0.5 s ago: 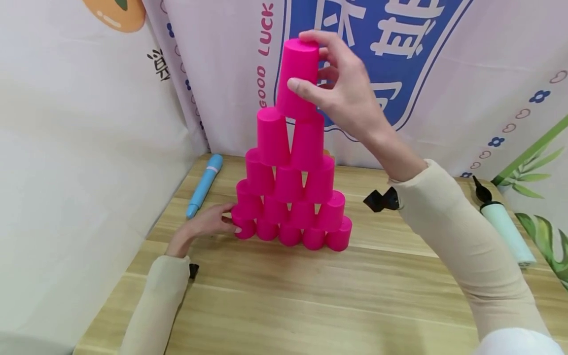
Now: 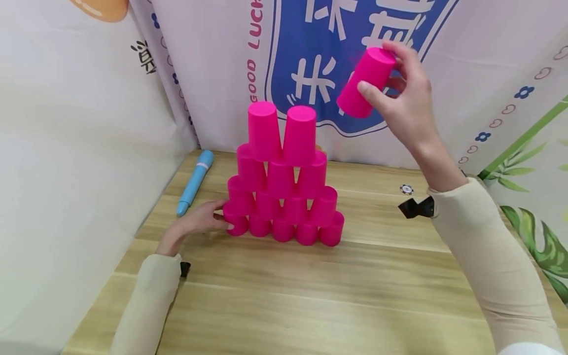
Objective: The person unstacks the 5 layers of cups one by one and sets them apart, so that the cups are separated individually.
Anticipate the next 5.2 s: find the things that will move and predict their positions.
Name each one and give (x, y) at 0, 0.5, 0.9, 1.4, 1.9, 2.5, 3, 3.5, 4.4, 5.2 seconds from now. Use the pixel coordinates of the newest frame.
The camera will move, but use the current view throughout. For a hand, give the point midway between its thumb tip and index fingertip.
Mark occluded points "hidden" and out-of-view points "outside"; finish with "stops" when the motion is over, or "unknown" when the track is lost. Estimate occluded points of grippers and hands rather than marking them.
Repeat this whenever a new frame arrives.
pink plastic cup: (367, 83) (387, 151) (381, 189) (382, 198) (379, 196) (379, 190) stops
pink plastic cup: (299, 135) (299, 135) (299, 135) (299, 135) (299, 135) (299, 135) (299, 135) (300, 137) (337, 127) (398, 167)
right hand: (364, 67) (382, 140) (375, 180) (376, 190) (374, 188) (365, 153) (310, 123) (297, 130) (337, 121) (394, 161)

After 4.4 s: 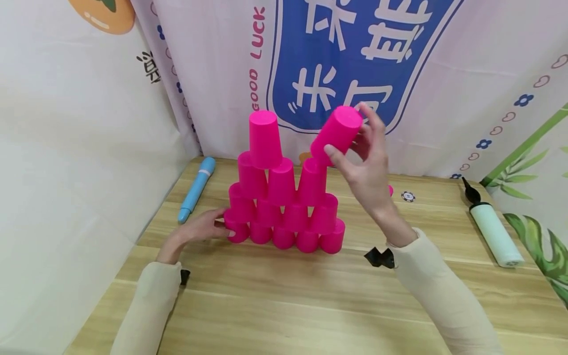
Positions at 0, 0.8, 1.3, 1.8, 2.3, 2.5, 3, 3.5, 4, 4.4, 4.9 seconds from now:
pink plastic cup: (336, 135) (397, 174) (410, 191) (413, 203) (404, 206) (402, 206) (401, 207) (394, 207) stops
right hand: (336, 129) (394, 168) (404, 185) (409, 196) (401, 199) (399, 200) (400, 201) (383, 146) (278, 104) (247, 115) (250, 127)

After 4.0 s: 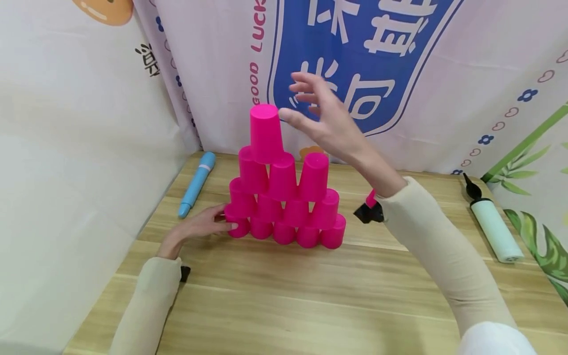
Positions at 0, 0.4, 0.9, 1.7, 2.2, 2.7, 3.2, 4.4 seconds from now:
pink plastic cup: (266, 133) (266, 133) (267, 133) (351, 114) (395, 152) (435, 169) (446, 191) (434, 205)
right hand: (281, 98) (249, 108) (251, 121) (342, 105) (393, 141) (433, 159) (442, 179) (438, 188)

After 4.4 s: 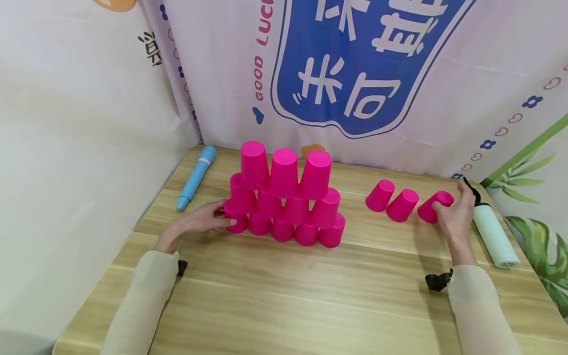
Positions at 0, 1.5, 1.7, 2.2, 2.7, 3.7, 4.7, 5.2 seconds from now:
pink plastic cup: (315, 175) (315, 175) (315, 175) (315, 174) (317, 173) (358, 177) (399, 201) (410, 211)
right hand: (440, 190) (318, 160) (314, 162) (310, 164) (313, 164) (358, 168) (399, 191) (407, 201)

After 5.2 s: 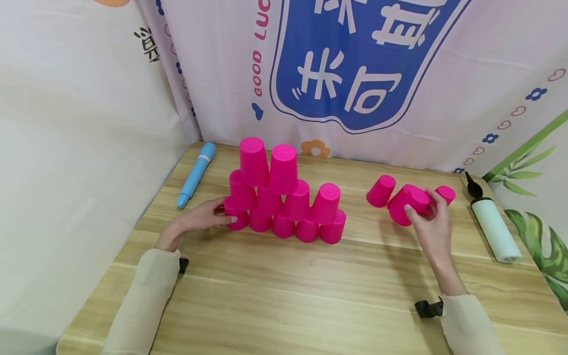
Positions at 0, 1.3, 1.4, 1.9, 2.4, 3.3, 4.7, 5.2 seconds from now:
pink plastic cup: (411, 207) (418, 217) stops
right hand: (408, 197) (418, 207) (418, 207) (416, 208) (417, 209) (421, 207) (340, 157) (276, 155)

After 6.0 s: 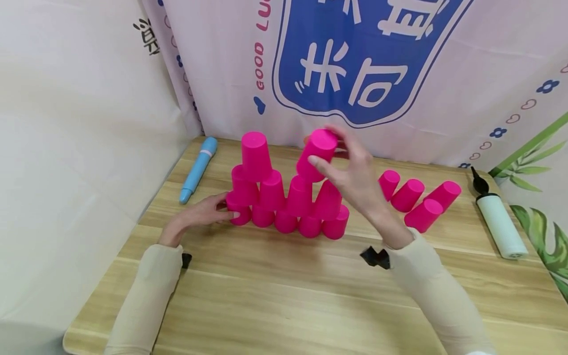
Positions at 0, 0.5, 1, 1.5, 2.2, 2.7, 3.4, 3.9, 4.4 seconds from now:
pink plastic cup: (317, 155) (429, 162) (474, 198) (458, 205) (447, 212) stops
right hand: (311, 144) (430, 150) (478, 185) (459, 193) (448, 201) (464, 189) (324, 121) (236, 141) (237, 148)

